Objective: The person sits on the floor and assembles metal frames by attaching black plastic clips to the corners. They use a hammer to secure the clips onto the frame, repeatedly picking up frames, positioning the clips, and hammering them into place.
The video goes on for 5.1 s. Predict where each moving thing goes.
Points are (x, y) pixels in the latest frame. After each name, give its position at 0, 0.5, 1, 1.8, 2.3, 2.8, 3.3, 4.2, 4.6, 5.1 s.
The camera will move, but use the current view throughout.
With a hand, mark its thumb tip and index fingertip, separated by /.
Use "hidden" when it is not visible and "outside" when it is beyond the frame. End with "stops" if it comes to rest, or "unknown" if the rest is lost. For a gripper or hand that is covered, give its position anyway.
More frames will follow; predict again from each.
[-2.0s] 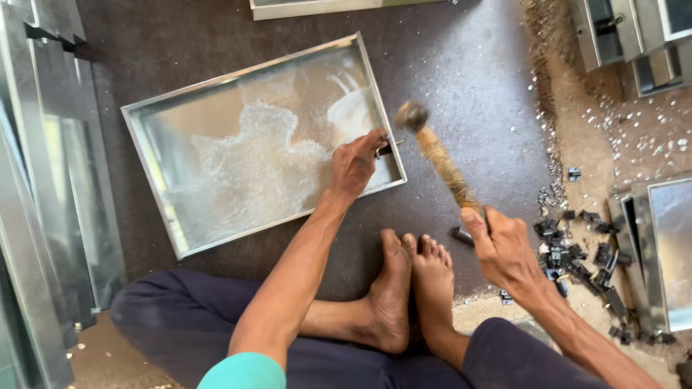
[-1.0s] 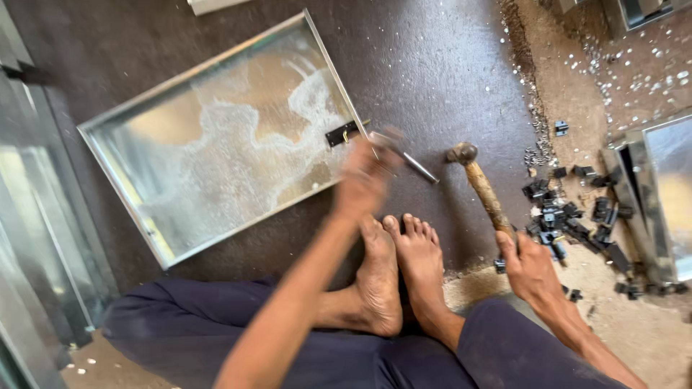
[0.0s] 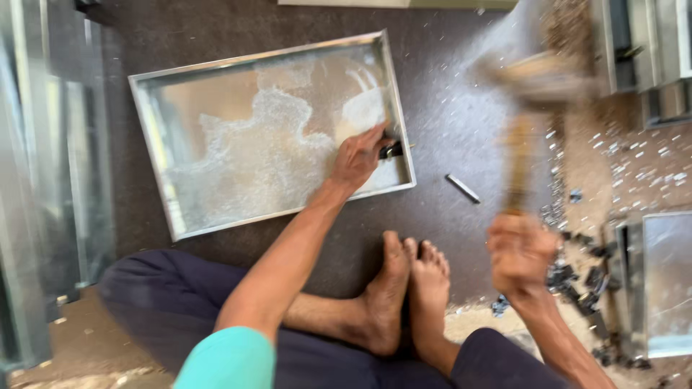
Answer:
shallow rectangular metal tray frame: (274, 135) (274, 135) (274, 135) (268, 121) (272, 123) (280, 128) stops
wooden-handled ball-peen hammer: (521, 157) (481, 242) (500, 248) (500, 248) (500, 248) (488, 244) (431, 197) (426, 198) (430, 193) (478, 171)
black latch clip with brass pin: (391, 150) (391, 150) (391, 150) (385, 150) (405, 110) (393, 147) stops
thick dark steel cylinder: (387, 134) (393, 148) (484, 311) stops
small dark metal punch: hidden hidden (379, 188) (336, 191) (355, 150) (359, 190) (362, 187) (367, 182) hidden hidden
left hand: (380, 142)/(388, 122) (385, 149)/(391, 140) (401, 191)/(388, 183) (359, 195)/(342, 185) (369, 167)/(352, 158) (369, 199)/(357, 188) (370, 198)/(362, 189) (378, 190)/(366, 181) (386, 131)/(374, 124) (371, 126)/(372, 121)
right hand: (509, 228)/(498, 228) (484, 278)/(493, 286) (565, 185)/(569, 180) (479, 214)/(477, 209) (385, 175)/(397, 147) (497, 276)/(510, 279) (443, 239)/(446, 250) (449, 242)/(449, 257) (458, 236)/(455, 252) (483, 232)/(473, 237)

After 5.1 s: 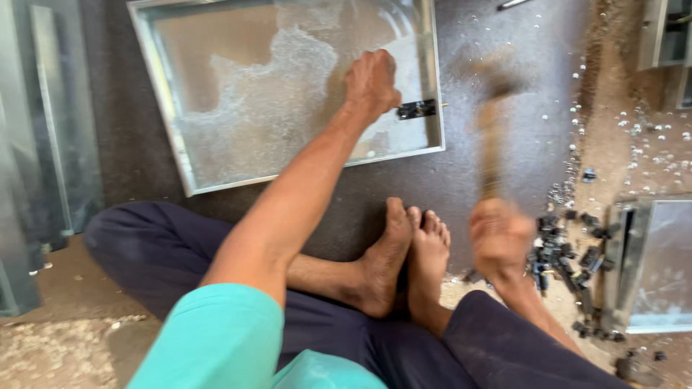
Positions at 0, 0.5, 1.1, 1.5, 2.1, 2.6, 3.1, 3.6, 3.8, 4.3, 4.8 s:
shallow rectangular metal tray frame: (294, 81) (294, 81) (306, 21) outside (324, 45) (349, 71) (327, 84) stops
wooden-handled ball-peen hammer: (491, 151) (480, 206) (507, 177) (507, 204) (507, 243) stops
black latch clip with brass pin: (416, 109) (416, 109) (439, 52) (349, 32) outside (235, 6) (212, 19) stops
small dark metal punch: hidden hidden (361, 103) hidden hidden hidden hidden hidden (329, 180) (343, 174) (349, 179)
left hand: (385, 94)/(386, 88) (402, 92)/(384, 70) (370, 120)/(357, 106) unknown
right hand: (488, 214)/(476, 219) (480, 248)/(481, 252) (494, 195)/(504, 182) (512, 100)/(549, 57) (423, 135)/(408, 120) (457, 174)/(461, 160) (505, 171)/(517, 172) (486, 188)/(497, 181) (516, 207)/(528, 199) (572, 257)/(584, 247) (581, 293)/(601, 288)

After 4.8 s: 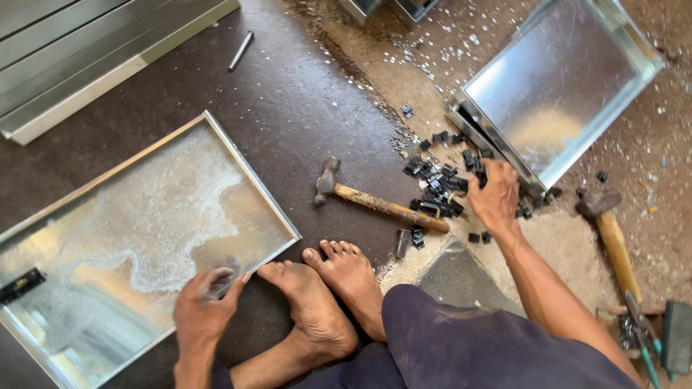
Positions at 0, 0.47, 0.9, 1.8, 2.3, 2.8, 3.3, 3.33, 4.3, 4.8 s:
black latch clip with brass pin: hidden hidden hidden (361, 214) (206, 252) (204, 237) (203, 237) (201, 238) (203, 229) (210, 231)
small dark metal punch: (222, 283) (283, 256) (318, 262) hidden hidden hidden hidden hidden hidden hidden
left hand: (245, 276)/(228, 272) (306, 250)/(307, 244) (341, 257)/(340, 250) (376, 214)/(359, 198) (217, 261)/(196, 217) (218, 258)/(191, 235) (219, 257)/(203, 248) (219, 257)/(204, 249) (219, 252)/(206, 243) (216, 252)/(202, 243)
right hand: (472, 178)/(480, 162) (470, 177)/(481, 174) (466, 176)/(476, 179) (433, 178)/(432, 173) (424, 142)/(428, 140) (381, 93)/(382, 94) (352, 89)/(345, 78) (349, 94)/(341, 81) (382, 135)/(393, 115) (408, 132)/(415, 125)

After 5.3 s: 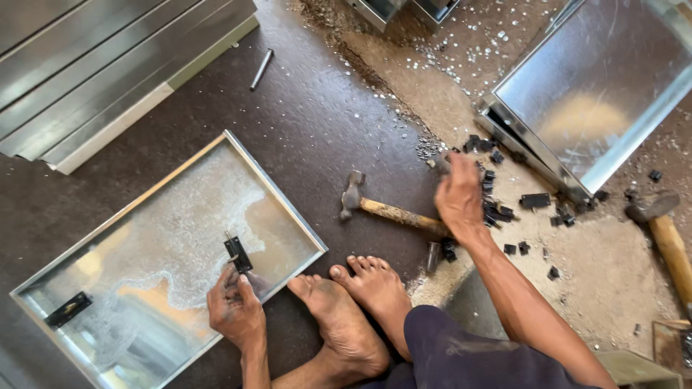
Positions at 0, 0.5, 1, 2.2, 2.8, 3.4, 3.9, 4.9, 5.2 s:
shallow rectangular metal tray frame: (171, 268) (171, 268) (171, 268) (171, 268) (171, 268) (171, 268) (171, 268) (162, 249) (173, 244)
black latch clip with brass pin: (238, 254) (235, 257) (235, 261) (235, 264) (231, 261) (243, 276) (228, 191) (235, 155) (242, 152)
left hand: (240, 276)/(228, 268) (242, 280)/(231, 270) (242, 280)/(229, 272) (242, 284)/(230, 274) (243, 267)/(219, 267) (236, 289)/(229, 285) (212, 205)/(208, 199) (221, 166)/(209, 156) (224, 164)/(213, 156)
right hand: (438, 174)/(443, 150) (402, 147)/(416, 127) (382, 143)/(398, 120) (371, 163)/(400, 130) (354, 134)/(362, 112) (352, 101)/(358, 102) (272, 162)/(268, 158) (237, 157)/(255, 151) (237, 152)/(251, 150)

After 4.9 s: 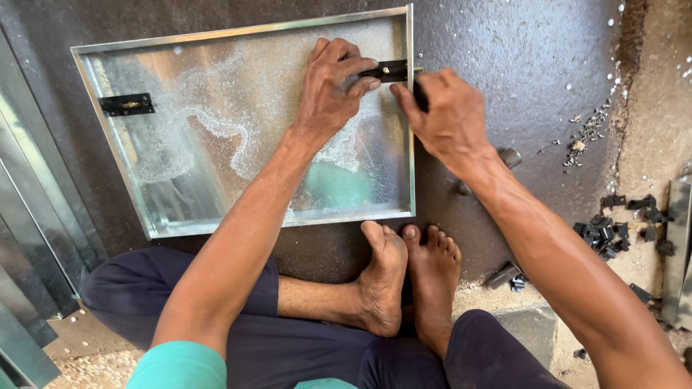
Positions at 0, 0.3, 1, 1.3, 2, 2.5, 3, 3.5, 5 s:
shallow rectangular metal tray frame: (257, 124) (271, 126) (270, 135) stops
wooden-handled ball-peen hammer: (497, 205) (497, 205) (493, 229) (441, 136) (437, 108) (511, 210) (482, 200) (474, 149) (486, 204)
black latch clip with brass pin: (387, 71) (395, 73) (387, 82) (383, 78) (377, 78) (380, 83) (383, 88) stops
thin silver metal rod: hidden hidden hidden hidden hidden outside (390, 43) (406, 72) (432, 282)
thick dark steel cylinder: (502, 276) (502, 276) (502, 276) (502, 276) (502, 276) (502, 276) (502, 276) (502, 276) (396, 50)
left hand: (377, 86)/(375, 65) (381, 85)/(378, 68) (385, 93)/(376, 79) (379, 83)/(370, 80) (375, 87)/(368, 78) outside (389, 61)/(389, 31) (391, 82)/(403, 63) (385, 65)/(391, 39)
right hand: (402, 89)/(422, 95) (407, 84)/(420, 91) (503, 258)/(522, 256) (456, 183)/(456, 192) (454, 163)/(459, 184) (505, 259)/(492, 284) (491, 245)/(485, 273) (487, 207)/(494, 240) (500, 247)/(495, 276)

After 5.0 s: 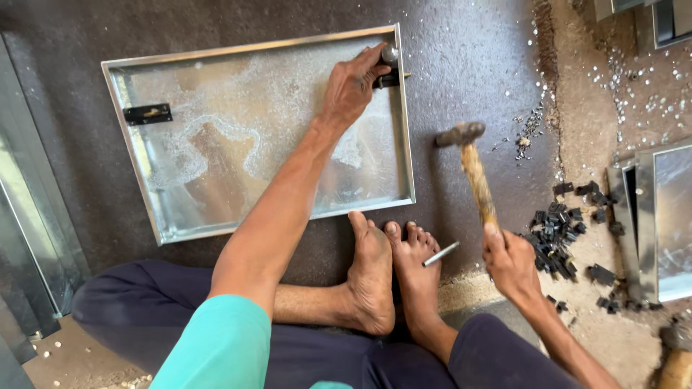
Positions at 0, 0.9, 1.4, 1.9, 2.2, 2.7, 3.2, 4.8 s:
shallow rectangular metal tray frame: (266, 135) (266, 135) (266, 135) (254, 141) (255, 121) (266, 126) (290, 129) (290, 129)
wooden-handled ball-peen hammer: (478, 186) (440, 114) (504, 245) (504, 245) (504, 245) (504, 245) (503, 246) (424, 108)
black latch clip with brass pin: (148, 113) (148, 113) (148, 113) (137, 129) (125, 107) (138, 121) (169, 125) (169, 125)
black latch clip with brass pin: (387, 79) (387, 79) (387, 79) (369, 87) (383, 67) (363, 67) (381, 65) (381, 65)
thick dark steel cylinder: (388, 55) (388, 63) (479, 189) stops
small dark metal punch: hidden hidden (351, 88) (294, 229) (257, 192) (280, 213) (310, 235) hidden
left hand: (379, 68)/(385, 44) (377, 65)/(387, 46) (377, 84)/(372, 78) (319, 233)/(304, 221) (293, 192)/(276, 191) (308, 211)/(291, 212) (330, 233)/(315, 228) unknown
right hand: (492, 225)/(489, 253) (469, 160)/(469, 182) (521, 235)/(528, 231) (488, 156)/(493, 151) (422, 151)/(410, 140) (395, 233)/(393, 214) (500, 261)/(526, 247) (436, 164)/(437, 192)

